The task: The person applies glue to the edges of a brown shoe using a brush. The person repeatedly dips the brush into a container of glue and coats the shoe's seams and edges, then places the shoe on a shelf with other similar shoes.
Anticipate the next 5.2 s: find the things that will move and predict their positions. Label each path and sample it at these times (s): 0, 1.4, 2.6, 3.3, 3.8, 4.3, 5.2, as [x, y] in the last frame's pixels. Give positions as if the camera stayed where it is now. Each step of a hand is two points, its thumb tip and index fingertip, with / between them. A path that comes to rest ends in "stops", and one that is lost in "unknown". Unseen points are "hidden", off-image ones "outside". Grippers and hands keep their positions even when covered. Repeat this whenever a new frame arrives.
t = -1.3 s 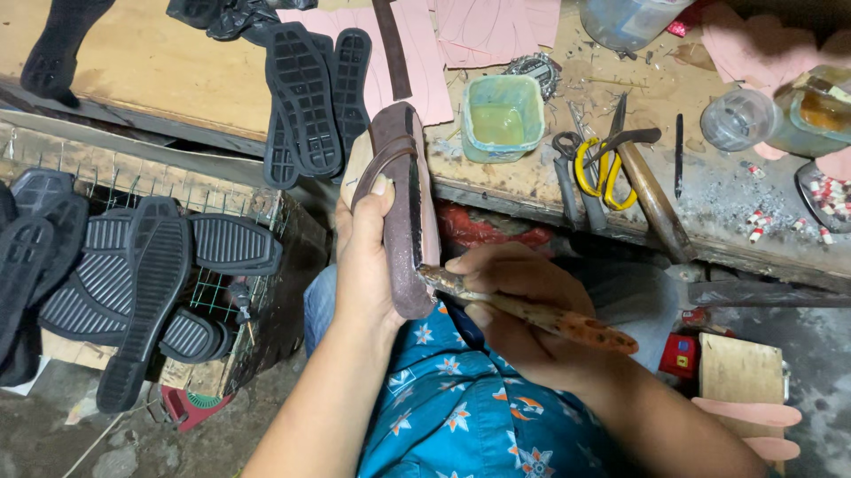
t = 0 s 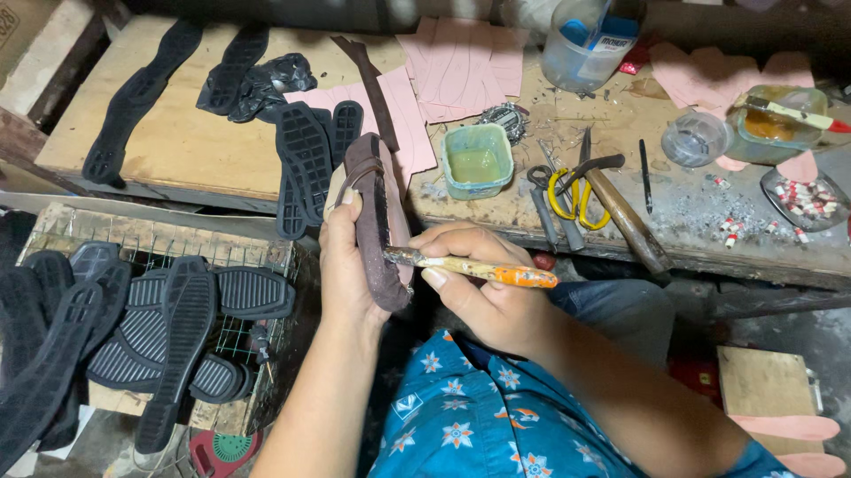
brown shoe on a wooden last: [375, 219] [367, 229] [363, 268] [342, 231] [317, 236] [297, 261] [347, 232]
orange-handled glue brush: [471, 268] [468, 299] [489, 180] [500, 155] [504, 136] [477, 133] [520, 190]
left hand: [349, 199]/[372, 180] [341, 205]/[363, 195] [307, 246]/[367, 256] [338, 296]/[344, 248] [326, 272]/[312, 227] [336, 300]/[281, 217] [383, 259]/[314, 189]
right hand: [435, 274]/[431, 252] [431, 302]/[425, 283] [456, 254]/[476, 156] [452, 245]/[494, 114] [475, 153]/[472, 122] [458, 145]/[469, 137] [498, 204]/[482, 184]

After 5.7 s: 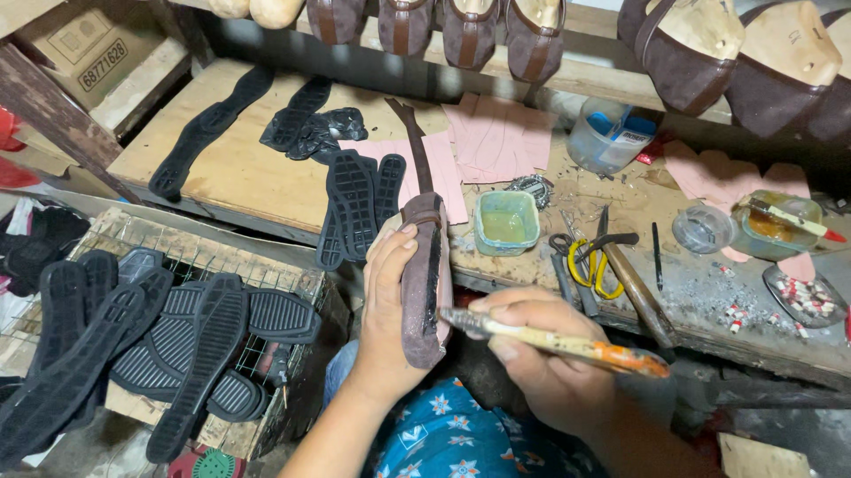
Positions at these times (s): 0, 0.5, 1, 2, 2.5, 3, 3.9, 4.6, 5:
brown shoe on a wooden last: [424, 279] [435, 277] [434, 280] [434, 282] [431, 285] [433, 292] [437, 300] stops
orange-handled glue brush: [552, 341] [552, 326] [552, 344] [553, 363] [547, 373] [543, 375] [546, 372] [553, 371] [539, 369]
left hand: [447, 303]/[411, 242] [451, 300]/[425, 242] [453, 309]/[422, 242] [460, 313]/[423, 242] [460, 314]/[418, 240] [458, 318]/[420, 245] [468, 326]/[425, 251] [462, 329]/[427, 254] [458, 336]/[430, 259]
right hand: [500, 344]/[497, 318] [502, 323]/[504, 298] [500, 341]/[500, 314] [502, 351]/[502, 324] [497, 358]/[497, 330] [497, 364]/[494, 333] [500, 361]/[498, 331] [500, 358]/[499, 332] [493, 356]/[492, 325]

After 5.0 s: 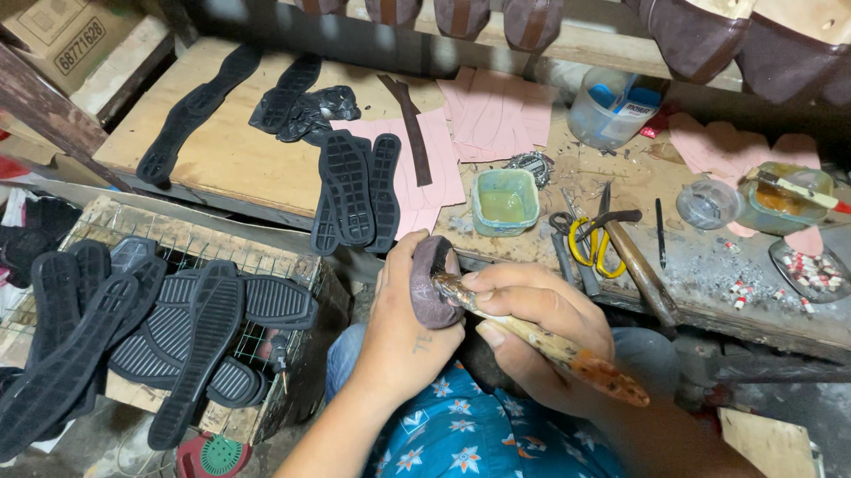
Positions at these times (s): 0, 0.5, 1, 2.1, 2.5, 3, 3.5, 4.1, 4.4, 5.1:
brown shoe on a wooden last: [433, 281] [432, 280] [429, 280] [427, 280] [430, 278] [452, 290] [450, 287] [447, 288] stops
orange-handled glue brush: [540, 340] [539, 347] [534, 333] [522, 339] [524, 322] [525, 265] [517, 267] [514, 279] [533, 285] [553, 261]
left hand: [456, 312]/[424, 232] [463, 284]/[426, 234] [457, 319]/[428, 241] [461, 323]/[446, 263] [465, 329]/[458, 273] [460, 320]/[465, 276] [459, 318]/[456, 253] [458, 318]/[455, 250] [458, 322]/[454, 262] [457, 333]/[452, 242]
right hand: [492, 329]/[489, 296] [488, 340]/[486, 313] [484, 326]/[481, 298] [475, 332]/[470, 311] [482, 315]/[477, 296] [488, 267]/[484, 245] [480, 268]/[474, 248] [481, 281]/[474, 260] [491, 286]/[490, 268] [503, 280]/[506, 257]

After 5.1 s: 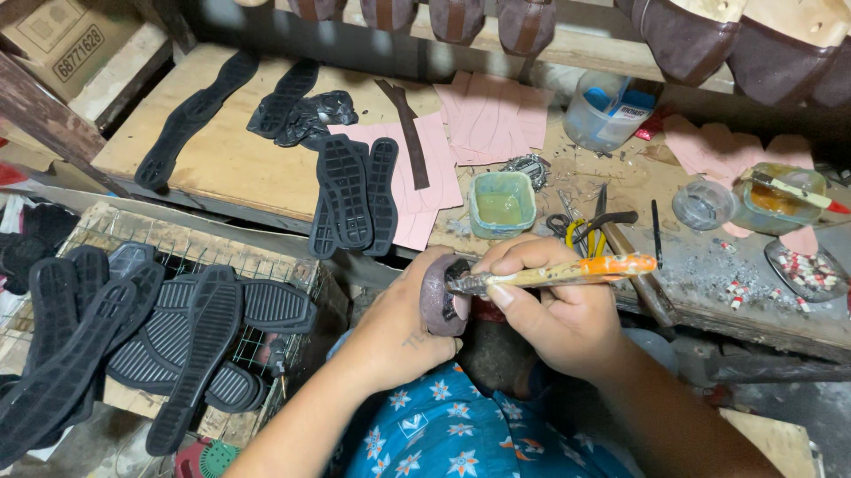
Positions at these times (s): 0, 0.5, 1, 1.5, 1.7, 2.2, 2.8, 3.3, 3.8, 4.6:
brown shoe on a wooden last: [443, 295] [442, 293] [440, 291] [412, 284] [407, 284] [418, 296] [466, 309] [463, 306] [464, 309] [468, 312]
orange-handled glue brush: [551, 275] [548, 300] [541, 313] [530, 188] [524, 185] [563, 195] [573, 225] [582, 232] [584, 241] [583, 251]
left hand: [455, 345]/[450, 254] [455, 343]/[451, 254] [452, 339]/[449, 260] [429, 332]/[414, 256] [420, 314]/[388, 237] [402, 287]/[399, 219] [467, 305]/[460, 218] [476, 310]/[454, 214] [477, 310]/[454, 216] [479, 299]/[461, 212]
right hand: [501, 294]/[504, 271] [495, 294]/[503, 277] [491, 315]/[492, 298] [513, 200]/[527, 183] [506, 204]/[517, 192] [541, 205]/[546, 204] [534, 231]/[532, 210] [541, 238]/[542, 213] [538, 244]/[542, 222] [538, 253]/[542, 227]

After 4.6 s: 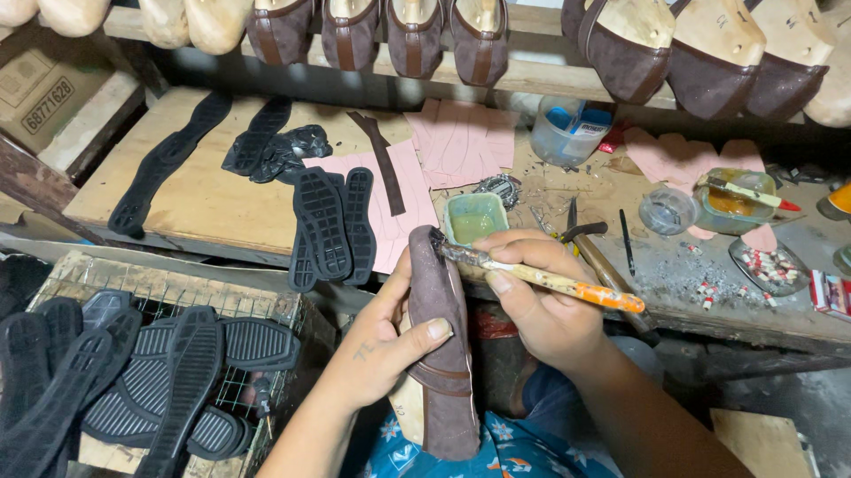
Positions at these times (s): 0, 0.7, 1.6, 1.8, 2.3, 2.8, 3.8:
brown shoe on a wooden last: [439, 343] [436, 342] [430, 341] [419, 341] [380, 313] [377, 310] [413, 330]
orange-handled glue brush: [540, 276] [531, 287] [524, 290] [527, 229] [487, 200] [528, 212] [535, 258]
left hand: [447, 330]/[427, 244] [445, 323]/[427, 240] [416, 307]/[419, 249] [363, 275]/[399, 267] [319, 293]/[376, 277] [374, 322]/[380, 262] [397, 342]/[398, 275]
right hand: [499, 281]/[499, 256] [489, 287]/[488, 267] [483, 300]/[484, 287] [497, 241]/[498, 231] [475, 215]/[485, 205] [509, 218]/[508, 215] [498, 263]/[496, 244]

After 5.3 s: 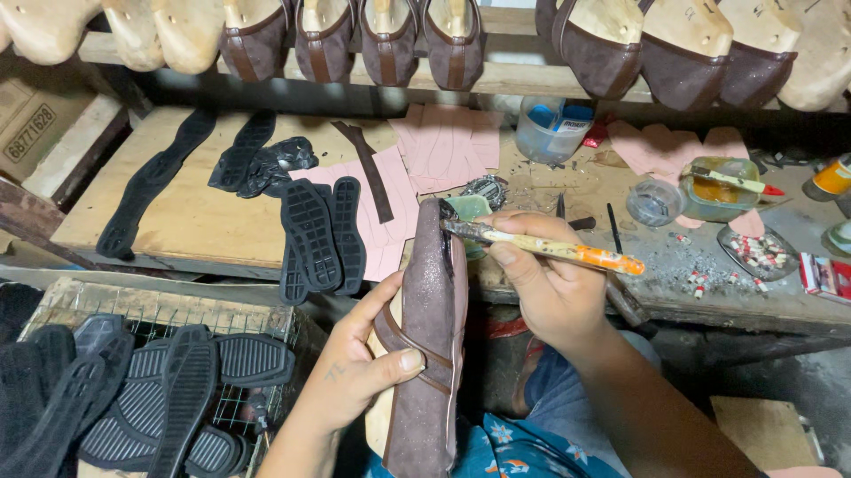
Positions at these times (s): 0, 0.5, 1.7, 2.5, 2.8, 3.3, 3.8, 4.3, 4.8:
brown shoe on a wooden last: [425, 339] [420, 336] [416, 332] [411, 329] [411, 329] [407, 326] [400, 323] stops
orange-handled glue brush: [543, 247] [534, 258] [525, 251] [507, 264] [503, 271] [495, 281] [486, 291] [494, 282] [486, 290]
left hand: [418, 360]/[411, 279] [410, 348]/[403, 274] [407, 343]/[401, 271] [395, 320]/[403, 261] [387, 315]/[401, 262] [378, 308]/[398, 262] [368, 306]/[386, 264] stops
right hand: [505, 256]/[508, 230] [495, 265]/[495, 241] [490, 259]/[488, 236] [471, 273]/[467, 248] [467, 277]/[462, 255] [459, 288]/[456, 266] [450, 295]/[450, 276] [458, 290]/[455, 269] [448, 295]/[446, 276]

